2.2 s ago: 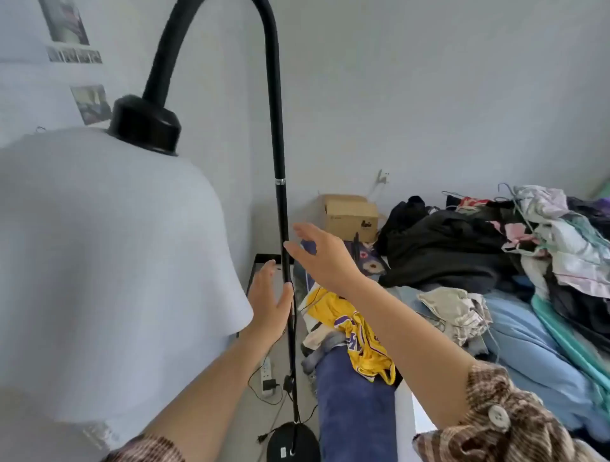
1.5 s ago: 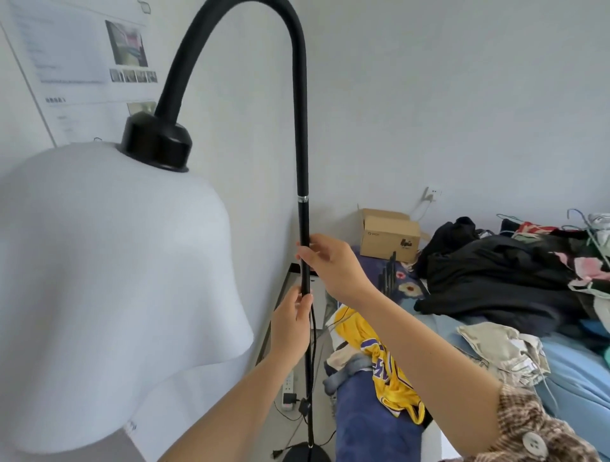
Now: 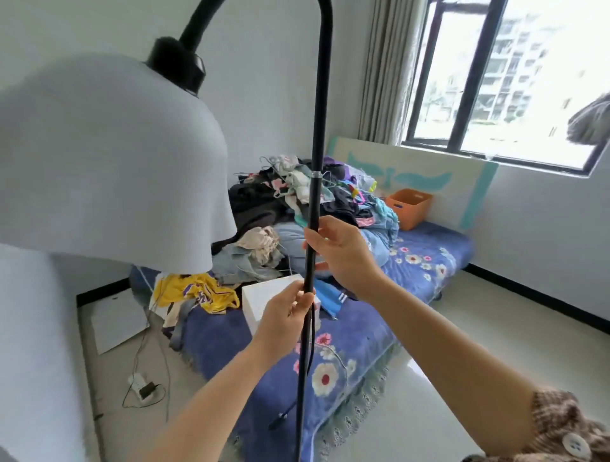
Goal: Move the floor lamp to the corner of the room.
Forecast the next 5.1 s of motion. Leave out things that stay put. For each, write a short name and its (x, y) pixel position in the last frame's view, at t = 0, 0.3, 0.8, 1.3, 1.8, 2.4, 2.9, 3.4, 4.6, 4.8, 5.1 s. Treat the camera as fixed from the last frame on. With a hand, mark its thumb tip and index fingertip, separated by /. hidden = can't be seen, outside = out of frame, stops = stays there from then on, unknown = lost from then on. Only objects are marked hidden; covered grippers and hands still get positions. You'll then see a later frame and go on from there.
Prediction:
black floor lamp with white shade: (315, 195) (474, 203) outside outside outside outside outside outside outside outside outside
black power cord with switch and plug: (279, 420) (378, 411) (560, 387) outside outside outside outside outside outside outside outside
left hand: (311, 294)/(315, 297) (444, 301)/(450, 305) (598, 280)/(609, 285) outside outside outside outside outside outside outside outside
right hand: (303, 228)/(303, 235) (451, 238)/(456, 241) outside outside outside outside outside outside outside outside outside

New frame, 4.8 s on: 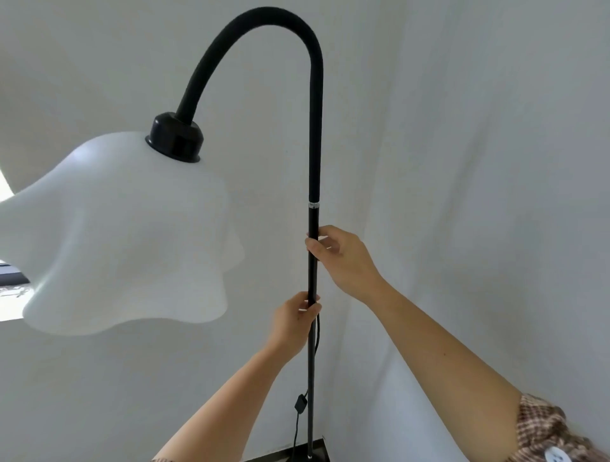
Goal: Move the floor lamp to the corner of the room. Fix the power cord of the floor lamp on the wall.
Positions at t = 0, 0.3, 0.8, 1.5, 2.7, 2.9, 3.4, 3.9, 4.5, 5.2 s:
black floor lamp with white shade: (314, 222) (289, 226) (287, 226) (281, 222) outside stops
black power cord with switch and plug: (301, 403) (293, 411) (299, 413) (305, 392) (401, 457) outside outside outside outside outside
left hand: (316, 301)/(320, 298) (301, 306)/(302, 300) (294, 329)/(304, 312) (309, 322)/(312, 326) (353, 355)/(363, 360) (347, 356)/(357, 358) (353, 410)/(345, 398) (363, 452)/(372, 453) outside outside
right hand: (309, 237)/(305, 237) (287, 247)/(283, 247) (319, 284)/(311, 281) (321, 352)/(327, 366) (380, 452)/outside outside outside outside outside outside

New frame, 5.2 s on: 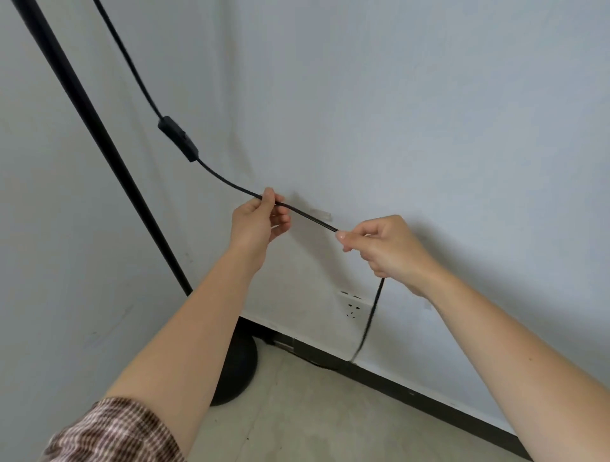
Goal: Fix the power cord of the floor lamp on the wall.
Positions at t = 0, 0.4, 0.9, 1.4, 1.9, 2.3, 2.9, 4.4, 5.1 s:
black power cord with switch and plug: (243, 190) (259, 213) (269, 199) (278, 199) (295, 204) (355, 228) (359, 228) (367, 224) (404, 232)
left hand: (271, 188)/(284, 201) (286, 220)/(291, 228) (300, 213)/(302, 215) (306, 209)/(308, 210) (343, 223)/(345, 227) (344, 222)/(344, 227) (399, 246)/(401, 249) (398, 226)/(399, 236) (441, 297)/(441, 304)
right hand: (338, 231)/(346, 251) (359, 246)/(351, 257) (355, 203)/(365, 229) (377, 233)/(361, 229) (377, 243)/(361, 232) (451, 260)/(441, 263) (441, 254)/(438, 256) (461, 315)/(460, 314) (419, 326)/(420, 325)

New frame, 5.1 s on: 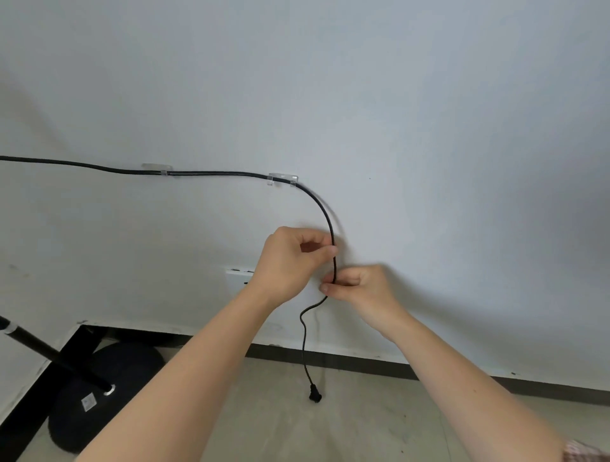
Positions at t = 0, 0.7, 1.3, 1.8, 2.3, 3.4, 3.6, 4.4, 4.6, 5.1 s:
black power cord with switch and plug: (281, 179) (285, 175) (293, 164) (309, 173) (334, 218) (332, 261) stops
left hand: (333, 248)/(333, 256) (322, 246)/(326, 251) (307, 258)/(313, 256) (297, 372)/(308, 346) (289, 350)/(287, 347) (262, 343)/(255, 343) (269, 338)/(262, 337) (259, 330)/(254, 331) (260, 332)/(254, 333) (259, 324)/(255, 325)
right hand: (320, 288)/(321, 287) (325, 299)/(320, 302) (315, 286)/(314, 300) (307, 286)/(303, 294) (307, 284)/(299, 296) (296, 329)/(302, 323) (288, 334)/(288, 338) (288, 323)/(286, 335) (287, 321)/(286, 335) (292, 326)/(289, 340)

